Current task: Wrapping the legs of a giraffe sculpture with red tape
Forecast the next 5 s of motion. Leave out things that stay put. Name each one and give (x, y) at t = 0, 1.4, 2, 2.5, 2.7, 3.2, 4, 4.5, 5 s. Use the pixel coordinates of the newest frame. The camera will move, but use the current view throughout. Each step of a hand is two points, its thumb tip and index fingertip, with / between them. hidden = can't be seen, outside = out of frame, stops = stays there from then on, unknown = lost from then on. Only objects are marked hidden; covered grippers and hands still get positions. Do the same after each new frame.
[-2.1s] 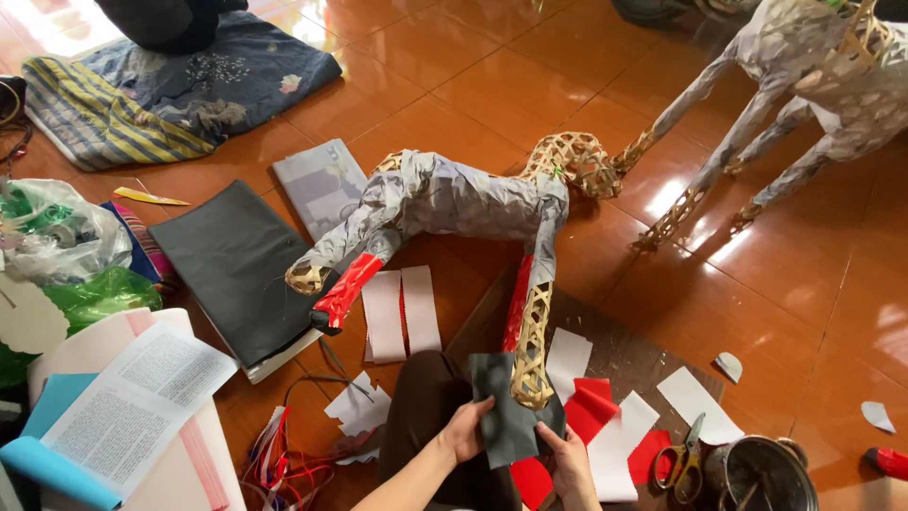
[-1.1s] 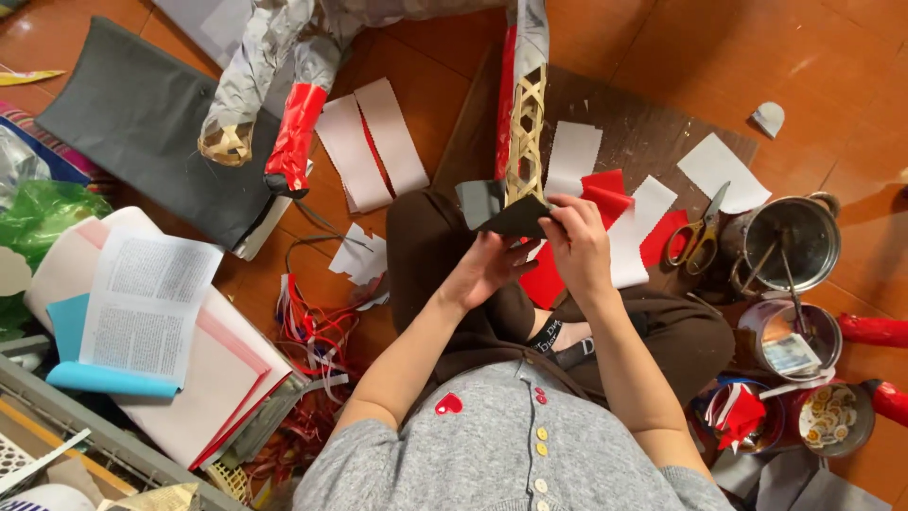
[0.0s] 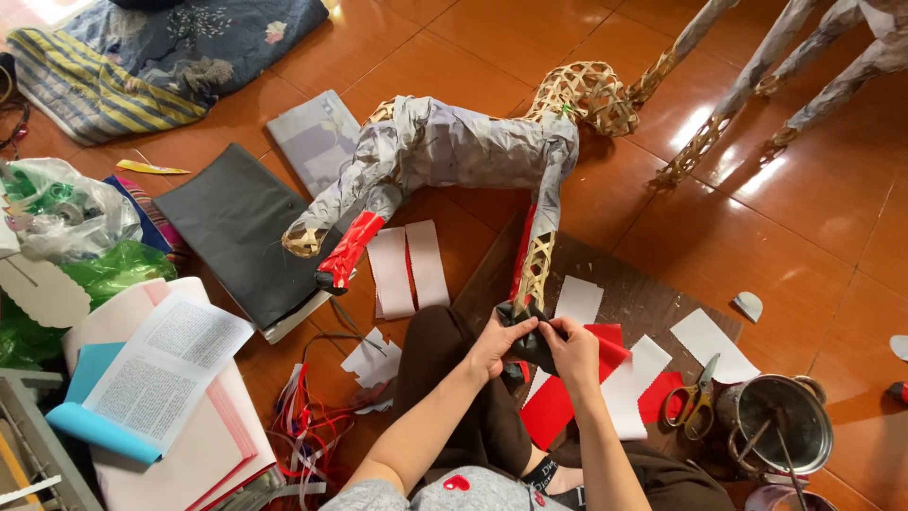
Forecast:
paper-covered bamboo giraffe sculpture: (468, 156) (543, 251) (540, 265) (537, 261) (544, 233) (555, 201) (510, 171) (478, 176) (474, 175)
long red tape strip with white back: (567, 390) (567, 390) (567, 390) (567, 390) (567, 390) (567, 390) (578, 379) (646, 472) outside
left hand: (539, 317)/(521, 305) (548, 331)/(527, 309) (543, 315)/(543, 306) (536, 315)/(541, 307) (535, 323)/(536, 319) (549, 333)/(546, 334) (545, 330)/(540, 330) (540, 324)/(534, 309) (540, 324)/(535, 309)
right hand: (539, 324)/(542, 328) (547, 333)/(550, 330) (545, 301)/(564, 283) (517, 279)/(553, 251) (537, 269)/(567, 250) outside (605, 370)/(615, 369) outside (596, 440)/(607, 423)

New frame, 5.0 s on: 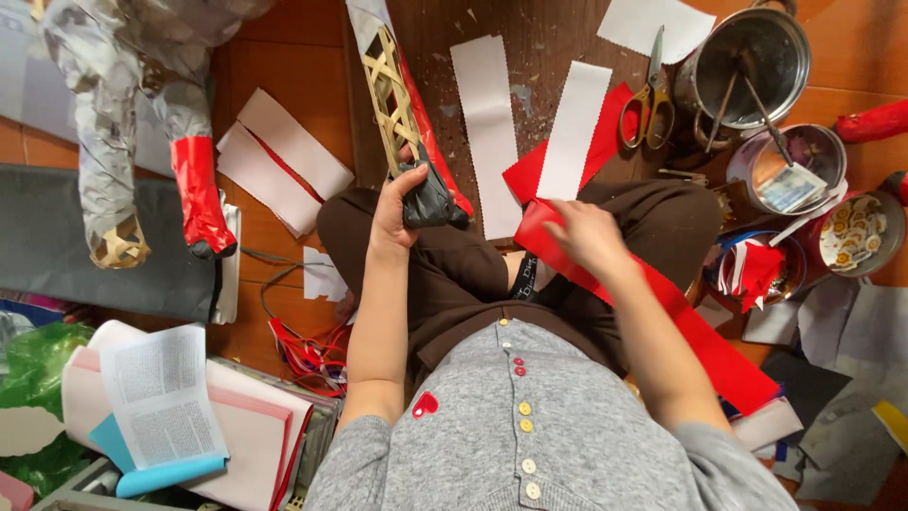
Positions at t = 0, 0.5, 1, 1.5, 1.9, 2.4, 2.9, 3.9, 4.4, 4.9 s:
paper-covered bamboo giraffe sculpture: (191, 21) outside outside outside outside (340, 23) (360, 31) (364, 17) outside (211, 7)
black paper square: (427, 202) (424, 209) (428, 203) (425, 194) (419, 198) (402, 219) (441, 206) stops
long red tape strip with white back: (660, 305) (708, 96) (670, 139) (674, 152) (556, 221) (517, 201) (527, 193) (527, 123) (517, 127) (511, 158)
left hand: (424, 168)/(413, 147) (432, 181)/(416, 152) (434, 173)/(420, 155) (422, 156)/(410, 139) (380, 156)/(382, 135) (332, 209)/(374, 182) (388, 176)/(389, 172) (439, 165)/(402, 149) (446, 160)/(412, 148) (402, 180)/(372, 158)
right hand: (555, 228)/(560, 203) (741, 61)/(759, 32) (675, 39)/(686, 56) (617, 4)/outside (410, 198)/(383, 165) (399, 200)/(366, 184) (489, 182)/(464, 224) (484, 155)/(491, 160) (445, 162)/(446, 131) (410, 165)/(414, 153)

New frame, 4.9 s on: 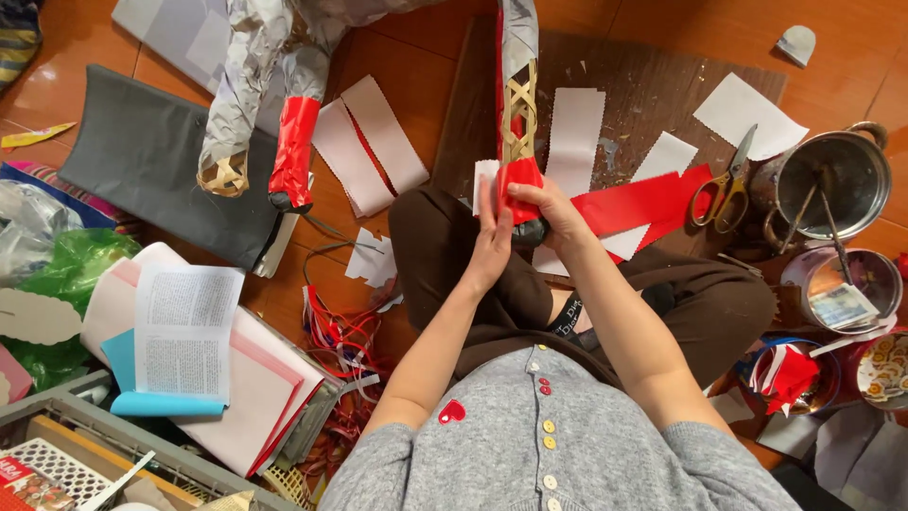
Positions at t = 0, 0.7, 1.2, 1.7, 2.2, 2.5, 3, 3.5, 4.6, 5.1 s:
paper-covered bamboo giraffe sculpture: (397, 9) outside outside outside outside outside outside outside outside outside
black paper square: (528, 233) (518, 231) (511, 230) (519, 230) (521, 236) (508, 239) (509, 236) (519, 238) (507, 235) (511, 240)
long red tape strip with white back: (603, 210) (632, 120) (572, 146) (548, 133) (510, 180) (499, 180) (511, 164) (549, 121) (529, 95) (510, 159)
left hand: (506, 200)/(477, 172) (562, 163)/(506, 115) (543, 180)/(506, 152) (547, 187)/(515, 152) (491, 163)/(431, 143) (514, 51)/(486, 9) (531, 144)/(497, 118) (534, 150)/(503, 123) (535, 78)/(490, 62) (534, 113)/(495, 81)
right hand: (505, 188)/(509, 179) (539, 165)/(537, 174) (628, 146)/(625, 142) (482, 138)/(509, 123) (496, 144)/(511, 126) (502, 173)/(515, 131) (545, 131)/(546, 146) (520, 124)/(534, 114) (547, 92)/(543, 99) (550, 102)/(558, 88)

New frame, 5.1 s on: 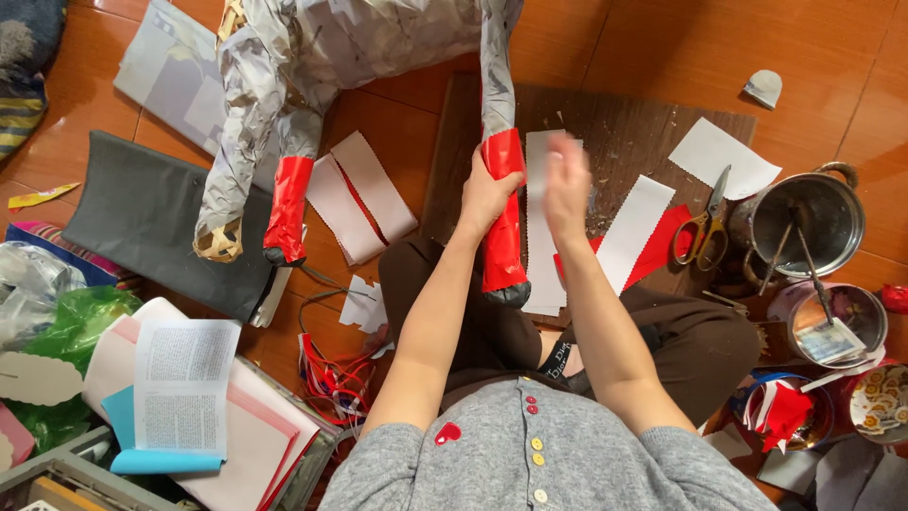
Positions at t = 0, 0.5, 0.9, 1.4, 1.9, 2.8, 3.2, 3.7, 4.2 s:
paper-covered bamboo giraffe sculpture: (383, 40) (387, 35) (423, 10) (426, 33) (371, 67) (351, 71) (339, 96) (406, 101) (406, 101)
black paper square: (508, 295) (513, 288) (509, 288) (524, 291) (520, 293) (532, 295) (533, 286) (511, 289) (511, 289)
long red tape strip with white back: (502, 220) (505, 217) (503, 201) (515, 207) (510, 209) (518, 163) (522, 216) (502, 200) (502, 200)
thin glue stick applicator: (775, 258) (775, 258) (775, 258) (811, 240) (631, 173) (492, 158) (734, 201) (780, 233) (769, 261)
left hand: (524, 173)/(485, 142) (499, 126)/(478, 123) (478, 126)/(499, 129) (505, 124)/(503, 124) (461, 125)/(492, 122) (462, 126)/(503, 119) (528, 142)/(501, 121) (435, 155)/(397, 133) (362, 253)/(353, 259)
right hand: (539, 160)/(546, 146) (494, 122)/(495, 122) (534, 148)/(543, 128) (780, 284)/(794, 262) (661, 254)/(652, 230) (510, 214)/(510, 183) (715, 280)/(723, 237) (773, 252)/(779, 241) (584, 288)/(582, 266)

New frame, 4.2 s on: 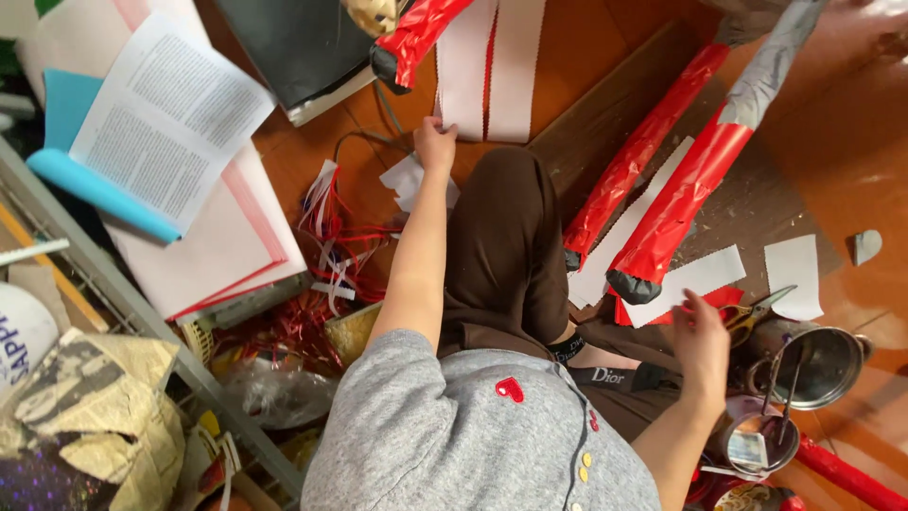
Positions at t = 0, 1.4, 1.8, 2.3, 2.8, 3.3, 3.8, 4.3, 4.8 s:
paper-covered bamboo giraffe sculpture: (766, 50) (766, 50) (766, 50) (766, 50) (766, 50) (766, 50) outside outside outside
black paper square: (633, 287) (633, 287) (633, 287) (633, 287) (633, 287) (633, 287) (614, 269) (620, 264) (615, 277)
long red tape strip with white back: (681, 202) (681, 202) (681, 202) (681, 202) (681, 202) (681, 202) (674, 194) (685, 186) (683, 182)
long red tape strip with white back: (461, 71) (628, 510) (640, 481) (775, 361) (757, 351) (902, 69) (747, 101) (747, 83) outside
long white-backed tape strip: hidden (639, 484) (659, 454) (686, 451) (673, 309) stops
left hand: (455, 126)/(441, 124) (600, 393)/(598, 387) (595, 369)/(602, 355) (589, 311)/(610, 301) (605, 235)/(613, 225) (654, 137)/(666, 127) (759, 93)/(735, 74) (800, 114)/(773, 54) outside
right hand: (678, 313)/(688, 293) outside (617, 381)/(616, 384) (824, 346)/(817, 355) (795, 317)/(793, 316) outside (767, 122)/(783, 84) (772, 48)/(760, 68) (769, 60)/(825, 45)

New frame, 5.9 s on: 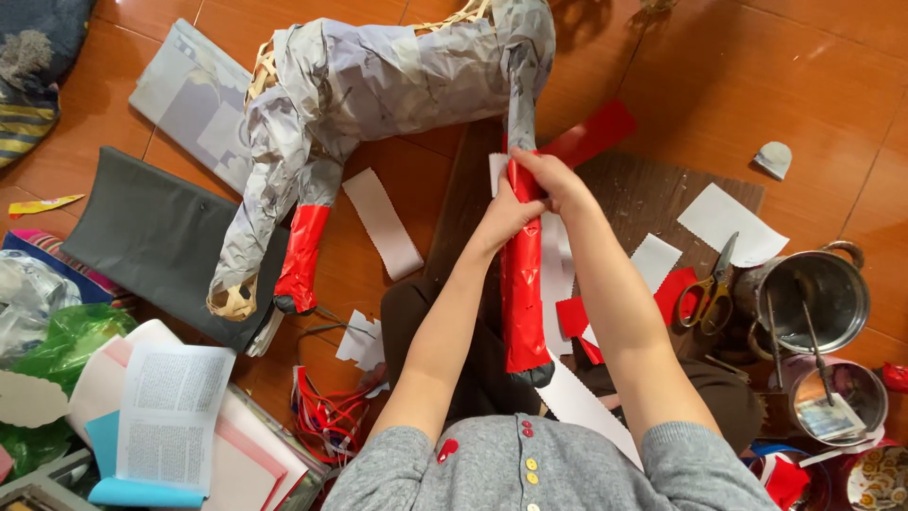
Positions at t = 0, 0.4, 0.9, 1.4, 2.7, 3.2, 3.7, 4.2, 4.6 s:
black paper square: (532, 375) (527, 387) (523, 382) (520, 381) (526, 399) (523, 399) (529, 391) (534, 383) (532, 378)
long red tape strip with white back: (522, 295) (522, 302) (516, 301) (512, 299) (516, 314) (516, 315) (521, 313) (546, 313) (537, 311)
long red tape strip with white back: (560, 153) (516, 169) (614, 102) (540, 152) (545, 128) (517, 198) (517, 181) (545, 207) (540, 200)
left hand: (552, 205)/(510, 161) (504, 176)/(444, 142) (565, 140)/(519, 102) (537, 164)/(499, 137) (545, 131)/(504, 113) (541, 157)/(508, 114) (506, 102)/(477, 58) (558, 126)/(571, 71) (549, 114)/(545, 67)
right hand: (509, 152)/(514, 168) (518, 147)/(509, 169) (540, 152)/(542, 167) (556, 169)/(550, 188) (541, 138)/(536, 148) (511, 122)/(511, 138) (524, 118)/(559, 88) (765, 366)/(778, 361) (744, 368)/(751, 353)

